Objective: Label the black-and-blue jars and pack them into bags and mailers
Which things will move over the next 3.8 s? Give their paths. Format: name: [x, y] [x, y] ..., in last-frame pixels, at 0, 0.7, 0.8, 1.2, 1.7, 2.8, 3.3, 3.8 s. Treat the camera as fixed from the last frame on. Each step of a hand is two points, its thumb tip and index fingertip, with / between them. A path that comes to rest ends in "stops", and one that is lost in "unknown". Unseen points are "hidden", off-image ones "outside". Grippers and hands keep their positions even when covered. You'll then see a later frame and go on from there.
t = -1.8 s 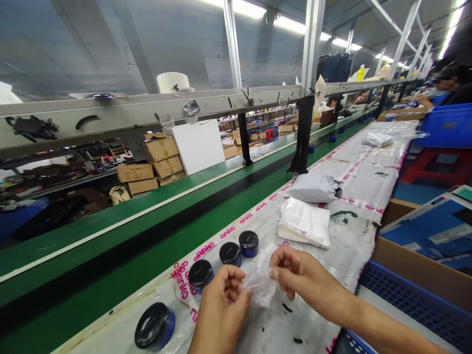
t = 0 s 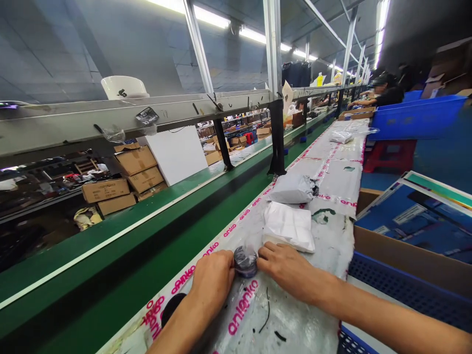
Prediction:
black-and-blue jar: [245, 261] [236, 236] [237, 237] [237, 239] [242, 237] [243, 234] [243, 234] hidden
small clear plastic bag: [246, 253] [235, 231] [236, 233] [237, 235] [238, 232] [241, 232] [241, 232] hidden
small clear plastic bag: hidden hidden hidden hidden hidden [287, 232] [285, 217] [225, 238]
left hand: [227, 272]/[233, 275] [234, 237]/[233, 246] [234, 235]/[233, 244] [226, 229]/[224, 235] [230, 224]/[227, 223] [287, 264]/[288, 247] [288, 257]/[290, 241] [219, 246]/[215, 253]
right hand: [268, 267]/[264, 273] [248, 239]/[247, 243] [247, 234]/[247, 238] [249, 215]/[246, 217] [245, 236]/[236, 230] [281, 231]/[288, 237] [297, 210]/[296, 216] [232, 236]/[234, 239]

